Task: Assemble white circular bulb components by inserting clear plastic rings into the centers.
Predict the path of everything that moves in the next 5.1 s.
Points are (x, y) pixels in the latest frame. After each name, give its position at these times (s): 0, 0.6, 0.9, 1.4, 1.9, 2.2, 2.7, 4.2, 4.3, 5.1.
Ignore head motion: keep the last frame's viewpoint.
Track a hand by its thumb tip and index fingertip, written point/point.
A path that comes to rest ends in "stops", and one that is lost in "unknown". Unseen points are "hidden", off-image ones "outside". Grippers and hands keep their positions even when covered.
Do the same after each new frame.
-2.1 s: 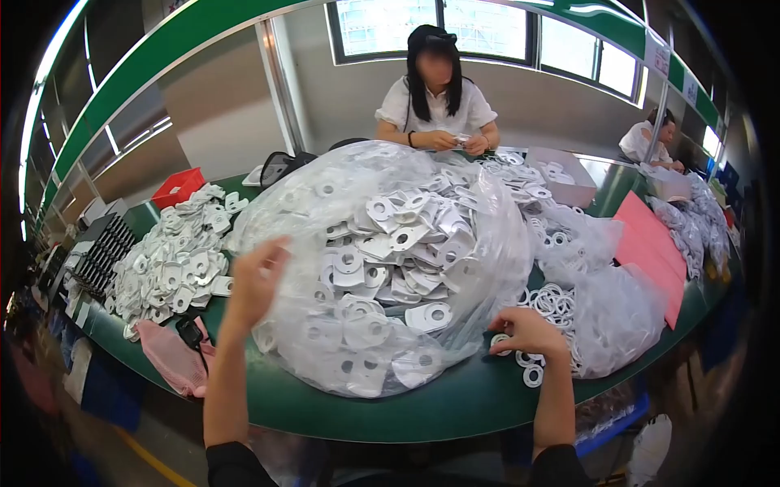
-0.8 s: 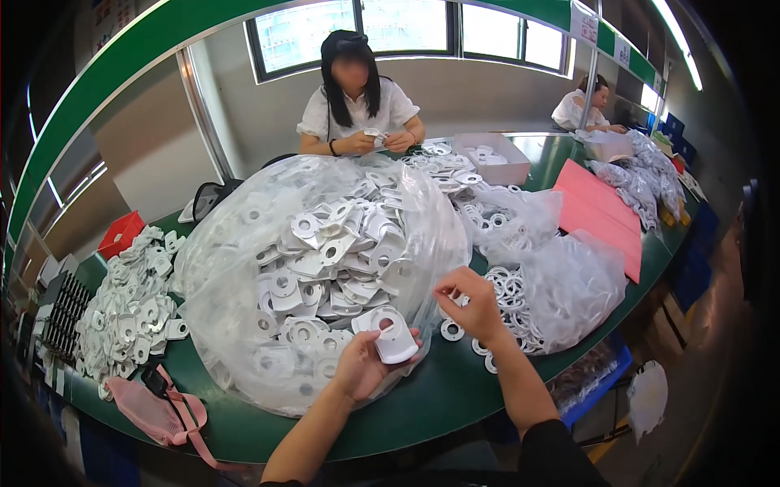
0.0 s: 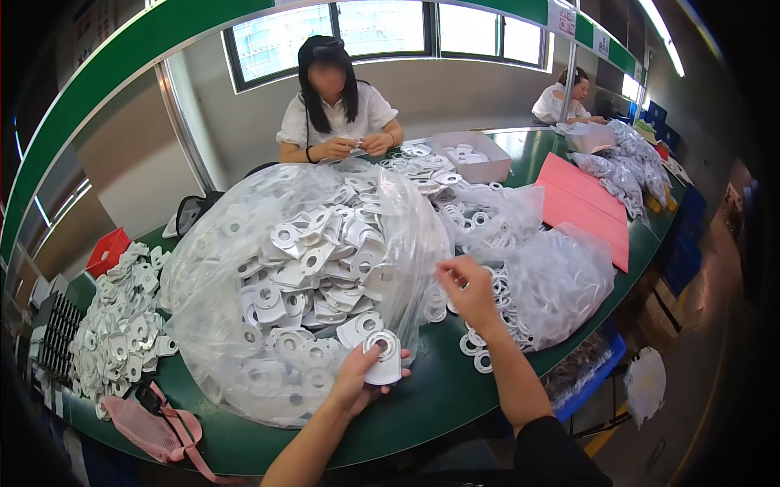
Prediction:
white plastic plate with round hole: (383, 357) (382, 348) (364, 340) (369, 339) (385, 344) (386, 346) (390, 356) (384, 350) (384, 351) (373, 338)
white plastic washer ring: (381, 345) (379, 337) (359, 331) (364, 331) (383, 334) (383, 336) (393, 349) (383, 348) (385, 347) (367, 329)
thin white split ring: hidden (469, 269) (390, 305) (380, 326) (384, 329) (384, 332) (392, 347) (383, 347) (385, 346) (367, 329)
left hand: (377, 345)/(390, 340) (382, 346)/(389, 334) (371, 339)/(369, 329) (388, 349)/(372, 328) (390, 359)/(387, 331) (386, 351)/(388, 331) (397, 360)/(395, 340) (365, 340)/(381, 342) (374, 345)/(384, 347) (370, 342)/(365, 327)
right hand: (440, 276)/(441, 268) (468, 270)/(472, 262) (411, 319)/(410, 311) (397, 327)/(395, 323) (394, 323)/(397, 323) (393, 330)/(399, 329) (394, 333)/(393, 334) (392, 333)/(387, 327) (393, 335)/(389, 330) (386, 339)/(381, 322)

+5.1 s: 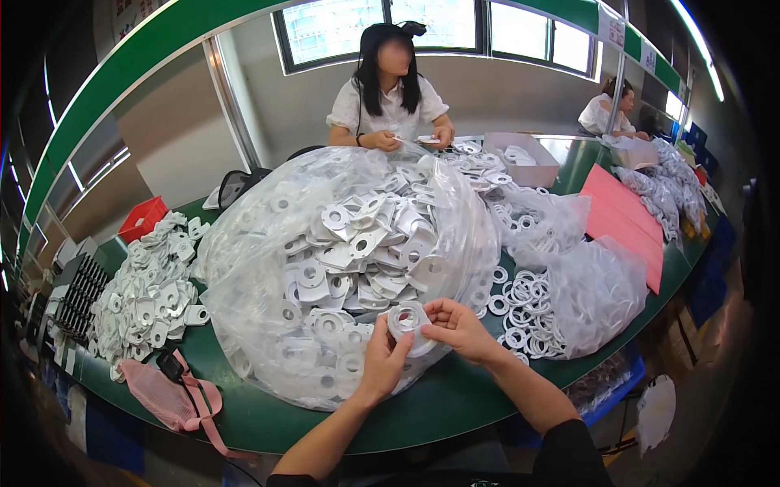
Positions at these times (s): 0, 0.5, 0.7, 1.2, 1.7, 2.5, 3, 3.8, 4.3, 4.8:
white plastic plate with round hole: (411, 328) (413, 327) (423, 332) (429, 326) (130, 240) hidden hidden hidden hidden hidden
white plastic washer ring: (407, 318) (411, 320) (425, 325) (430, 322) (127, 235) hidden hidden hidden hidden hidden
thin white split ring: (407, 318) (411, 320) (425, 325) (430, 322) (127, 235) hidden hidden hidden hidden hidden
white plastic plate with round hole: hidden hidden hidden hidden hidden (314, 278) (400, 325) (414, 338) (408, 339) (384, 322)
white plastic washer ring: hidden hidden hidden hidden hidden (515, 270) (506, 275) (412, 326) (408, 327) (381, 312)
thin white split ring: hidden hidden hidden hidden hidden hidden hidden (509, 290) (527, 257) (422, 287)
left hand: (408, 331)/(404, 316) (420, 340)/(406, 308) (426, 349)/(411, 309) (427, 345)/(413, 303) (144, 238)/(120, 250) (332, 291)/(316, 270) (392, 321)/(403, 314) (413, 331)/(421, 328) (404, 329)/(411, 325) (381, 321)/(390, 315)
right hand: (424, 330)/(421, 312) (423, 328)/(427, 315) (424, 324)/(436, 322) (437, 314)/(443, 318) (441, 311)/(443, 315) (506, 271)/(510, 264) (511, 274)/(512, 269) (501, 304)/(510, 298) (538, 252)/(541, 254) (439, 298)/(430, 289)

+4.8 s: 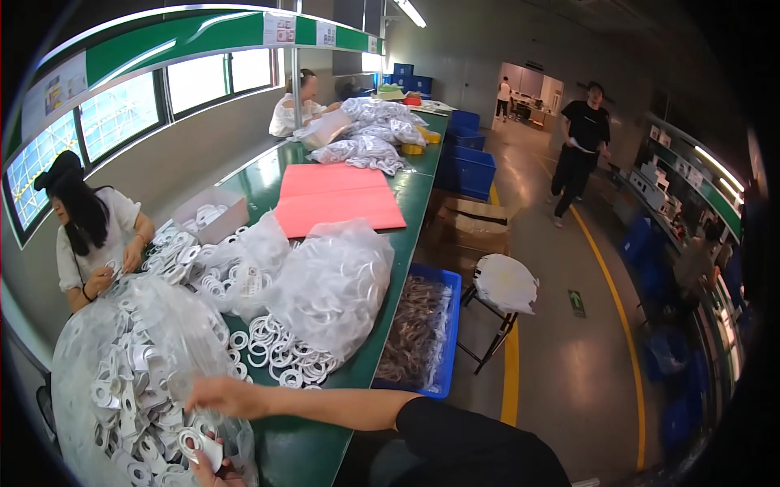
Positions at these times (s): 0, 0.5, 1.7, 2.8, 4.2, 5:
white plastic plate with round hole: (202, 449) (208, 443) (239, 442) (212, 438) (223, 434) hidden
white plastic washer ring: (193, 443) (203, 437) (228, 434) (202, 436) (215, 426) hidden
thin white split ring: (186, 407) (203, 432) (223, 433) (202, 436) (215, 426) hidden
left hand: (197, 451)/(201, 439) (199, 455)/(198, 447) (241, 447)/(232, 428) (212, 449)/(212, 442) (237, 444)/(207, 430) unknown
right hand: (206, 404)/(193, 404) (205, 433)/(203, 427) (221, 428)/(212, 423) (210, 424)/(203, 423) (216, 430)/(227, 420) (217, 360)/(216, 362)

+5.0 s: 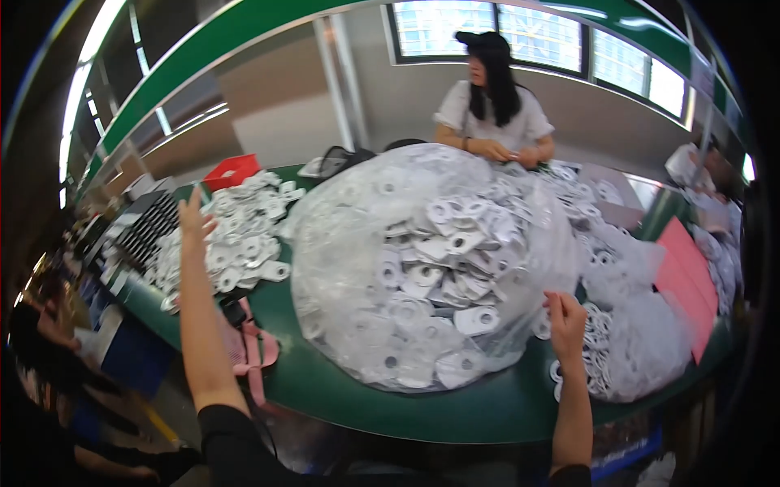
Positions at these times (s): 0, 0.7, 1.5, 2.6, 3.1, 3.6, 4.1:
white plastic plate with round hole: hidden (422, 278) (490, 348) (489, 343) (489, 343) (489, 354) (484, 363)
white plastic washer ring: hidden (566, 318) (494, 335) (493, 333) (491, 333) (495, 344) (491, 356)
thin white split ring: hidden hidden hidden (498, 325) (493, 330) (496, 343) (491, 355)
left hand: (198, 187)/(195, 195) (432, 294)/(421, 275) (484, 333)/(500, 329) (490, 357)/(496, 325) (488, 349)/(495, 326) (492, 358)/(498, 338) (485, 342)/(480, 346)
right hand: (554, 296)/(549, 296) (562, 321)/(566, 314) (510, 330)/(510, 327) (513, 324)/(510, 321) (503, 327)/(506, 331) (502, 329)/(500, 327) (494, 342)/(494, 338)

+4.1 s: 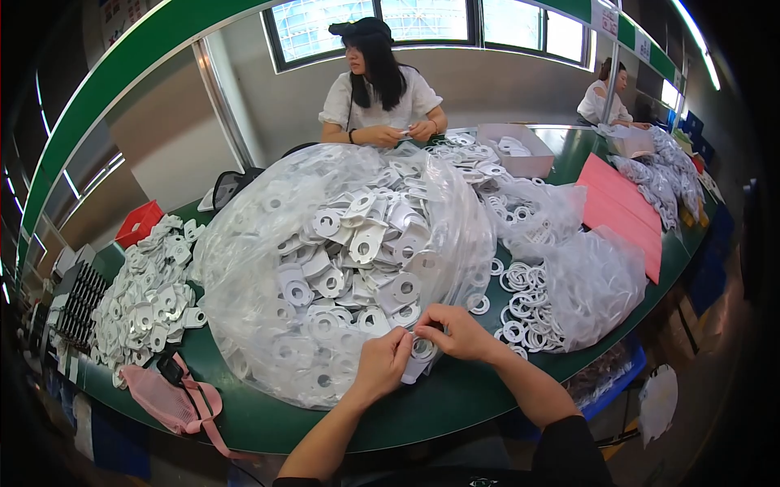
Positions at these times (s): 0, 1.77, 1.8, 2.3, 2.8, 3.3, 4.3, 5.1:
white plastic plate with round hole: (418, 356) (419, 330) (418, 330) (325, 310) hidden hidden hidden hidden
white plastic washer ring: (423, 347) (422, 321) (419, 320) (325, 303) hidden hidden hidden hidden
thin white split ring: (423, 346) (422, 321) (419, 320) (325, 303) hidden hidden hidden hidden
white plastic plate with round hole: (400, 317) (400, 317) (400, 317) (400, 317) (400, 317) (401, 316) (404, 330) (410, 333)
white plastic washer ring: hidden hidden hidden (496, 266) (495, 266) (512, 247) (400, 319) (410, 323)
thin white split ring: hidden hidden hidden hidden hidden hidden (518, 272) (545, 259)
left hand: (411, 335)/(408, 340) (417, 341)/(408, 314) (416, 340)/(407, 313) (322, 307)/(312, 283) (219, 282)/(209, 266) (403, 308)/(403, 271) (396, 324)/(408, 316) (411, 338)/(414, 317)
right hand: (421, 332)/(420, 327) (418, 320)/(431, 322) (418, 322)/(431, 320) (457, 284)/(451, 285) (494, 274)/(493, 264) (512, 250)/(514, 248) (519, 277)/(523, 273) (551, 258)/(550, 249)

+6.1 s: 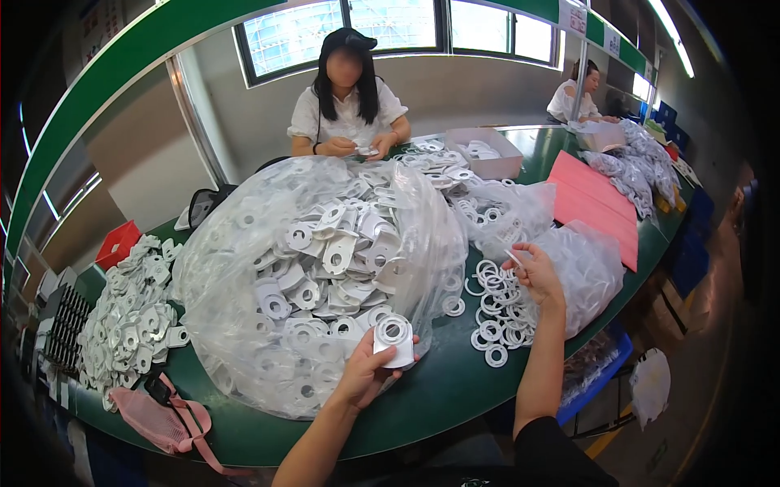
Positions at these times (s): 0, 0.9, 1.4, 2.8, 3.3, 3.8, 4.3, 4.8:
white plastic plate with round hole: (394, 341) (398, 343) (398, 348) (423, 326) (417, 334) (413, 301) (410, 313) (124, 287)
white plastic washer ring: (392, 330) (397, 332) (399, 337) (418, 324) (412, 336) (408, 298) (404, 310) (119, 286)
thin white split ring: (513, 258) (398, 329) (399, 335) (420, 322) (414, 333) (409, 296) (406, 308) (121, 284)
left hand: (396, 350)/(398, 327) (403, 353)/(401, 328) (401, 351)/(400, 332) (406, 336)/(408, 333) (397, 325)/(396, 335) (408, 325)/(391, 308) (404, 328)/(393, 317) (142, 285)/(152, 286)
right hand: (512, 253)/(511, 248) (402, 322)/(400, 313) (400, 325)/(397, 316) (424, 313)/(423, 313) (415, 316)/(418, 313) (426, 304)/(421, 292) (418, 306)/(413, 307) (426, 285)/(418, 289)

